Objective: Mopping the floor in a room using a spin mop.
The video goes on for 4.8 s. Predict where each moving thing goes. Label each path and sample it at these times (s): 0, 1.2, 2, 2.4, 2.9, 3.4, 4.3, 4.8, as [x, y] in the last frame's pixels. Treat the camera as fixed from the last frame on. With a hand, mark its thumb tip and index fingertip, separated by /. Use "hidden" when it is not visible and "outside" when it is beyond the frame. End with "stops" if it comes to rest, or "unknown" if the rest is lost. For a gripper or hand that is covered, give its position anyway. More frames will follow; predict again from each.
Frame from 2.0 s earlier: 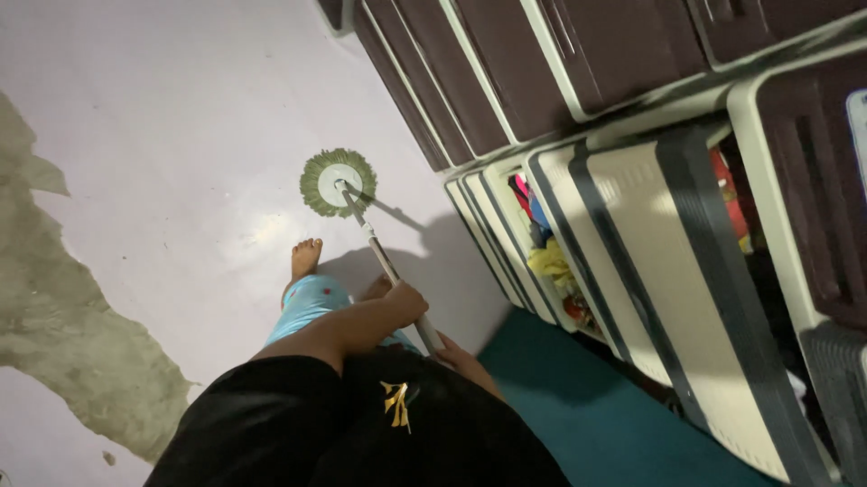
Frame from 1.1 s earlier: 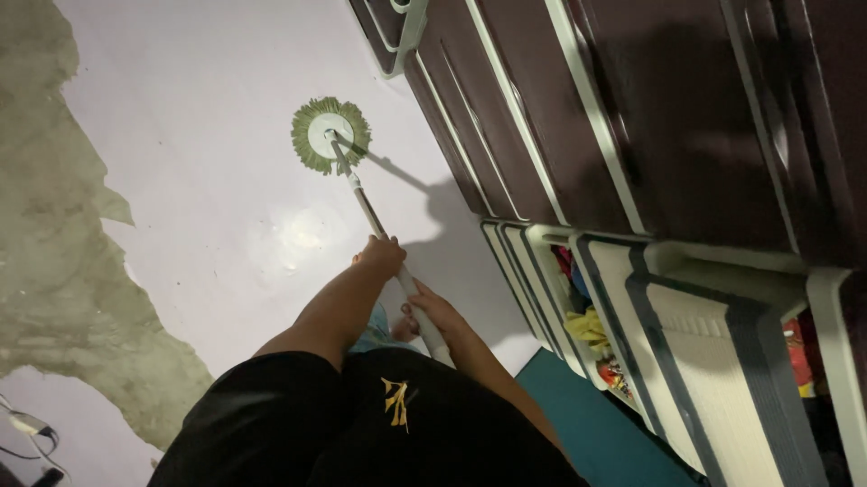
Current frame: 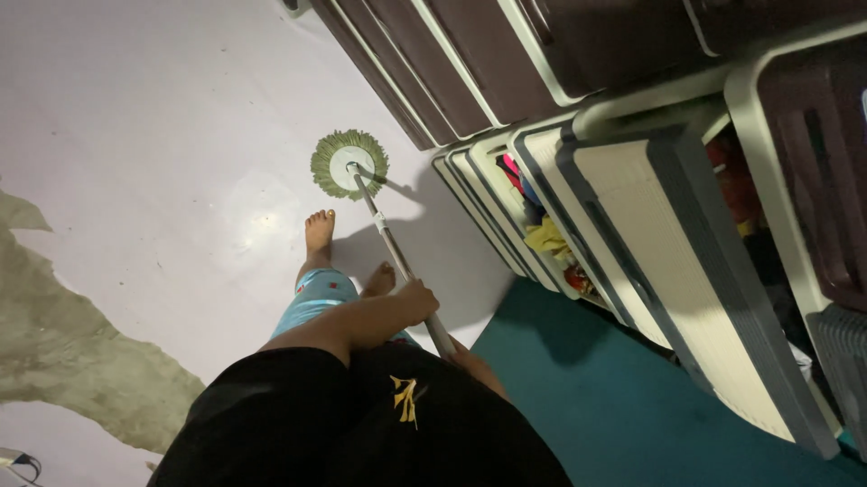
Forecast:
spin mop with round green head: [379, 221] [299, 89] [307, 209] [246, 189] [169, 162] [183, 175] [212, 231] [127, 237]
left hand: [418, 317]/[421, 314] [344, 187]/[350, 177] [397, 267]/[397, 259] [342, 254]/[346, 246] [286, 214]/[288, 202] [304, 220]/[301, 210] [327, 256]/[327, 239] [247, 247]/[252, 243]
right hand: [447, 346]/[440, 331] [358, 205]/[353, 190] [429, 282]/[420, 269] [376, 266]/[369, 244] [295, 231]/[291, 216] [313, 246]/[304, 229] [351, 262]/[343, 241] [264, 268]/[255, 243]

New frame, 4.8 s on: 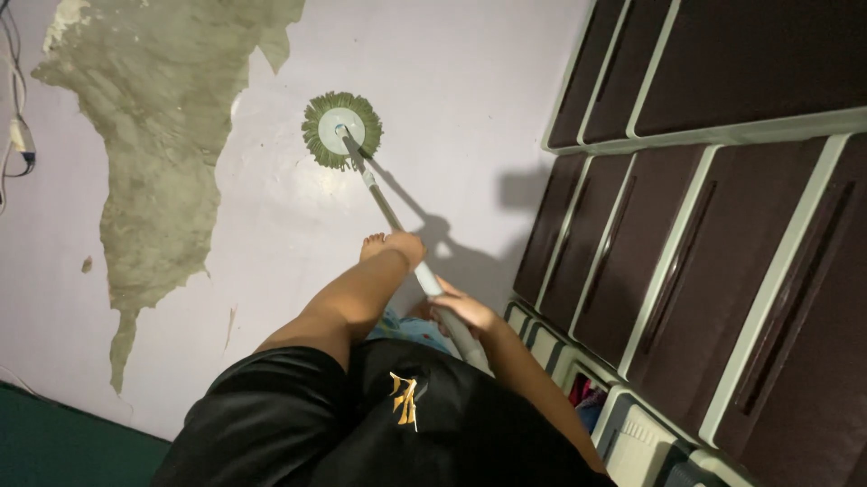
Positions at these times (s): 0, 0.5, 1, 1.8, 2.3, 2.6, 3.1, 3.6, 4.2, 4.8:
spin mop with round green head: [368, 179] [363, 186] [391, 254] [301, 175] [299, 175] [361, 219] [416, 294] [386, 240] [380, 275] [382, 365]
left hand: [407, 256]/[409, 255] [409, 272]/[412, 270] [451, 325]/[453, 323] [364, 246]/[363, 239] [354, 258]/[360, 248] [403, 309]/[407, 295] [443, 383]/[443, 381] [394, 319]/[399, 315] [384, 351]/[387, 346] [378, 450]/[387, 443]
right hand: [433, 303]/[430, 272] [429, 308]/[423, 277] [486, 370]/[476, 343] [385, 284]/[378, 256] [379, 290]/[374, 263] [433, 343]/[427, 317] [461, 438]/[463, 408] [407, 367]/[413, 339] [394, 417]/[396, 382] outside/[393, 483]

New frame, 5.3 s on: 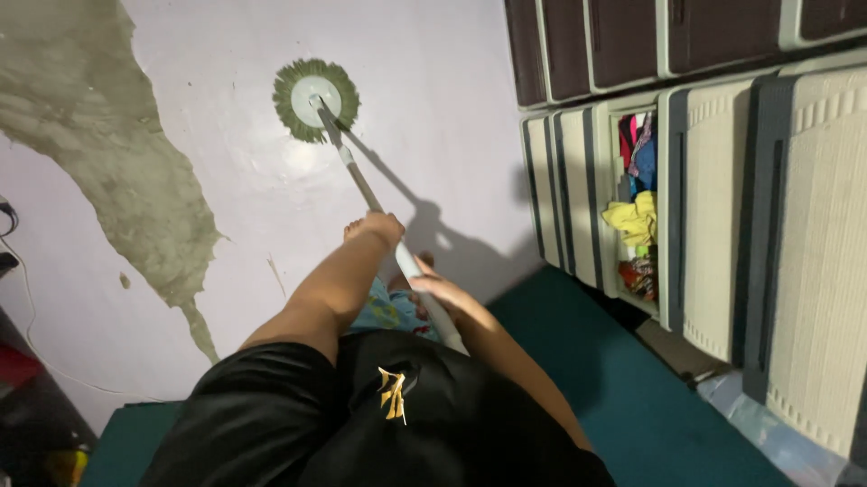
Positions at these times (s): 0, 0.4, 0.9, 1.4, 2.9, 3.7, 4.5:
spin mop with round green head: [345, 157] [350, 161] [460, 263] [462, 208] [505, 254] [466, 272] [396, 194]
left hand: [387, 232]/[384, 233] [389, 249]/[390, 240] [479, 352]/[478, 349] [473, 273]/[466, 270] [507, 334]/[504, 329] [506, 343]/[505, 340] [440, 265]/[437, 246]
right hand: [408, 285]/[407, 251] [411, 291]/[410, 267] [502, 405]/[494, 387] [482, 334]/[471, 318] [542, 382]/[527, 360] [546, 393]/[527, 368] [471, 309]/[463, 289]

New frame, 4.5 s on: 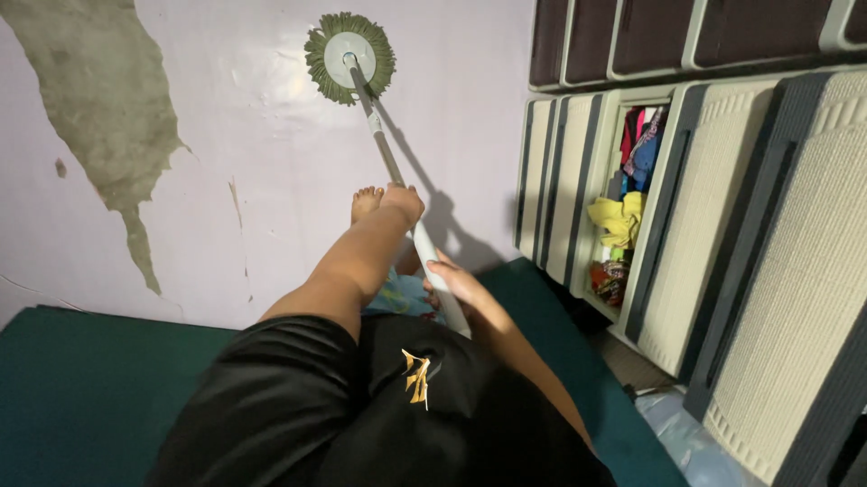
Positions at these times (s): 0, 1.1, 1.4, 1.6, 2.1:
spin mop with round green head: [375, 124] [287, 211] [221, 192] [199, 186] [258, 219]
left hand: [407, 215]/[409, 196] [377, 268]/[377, 262] [314, 234]/[313, 229] [298, 230]/[303, 228] [357, 272]/[357, 258]
right hand: [428, 263]/[425, 243] [397, 321]/[381, 289] [332, 297]/[322, 269] [301, 290]/[293, 264] [393, 326]/[376, 295]

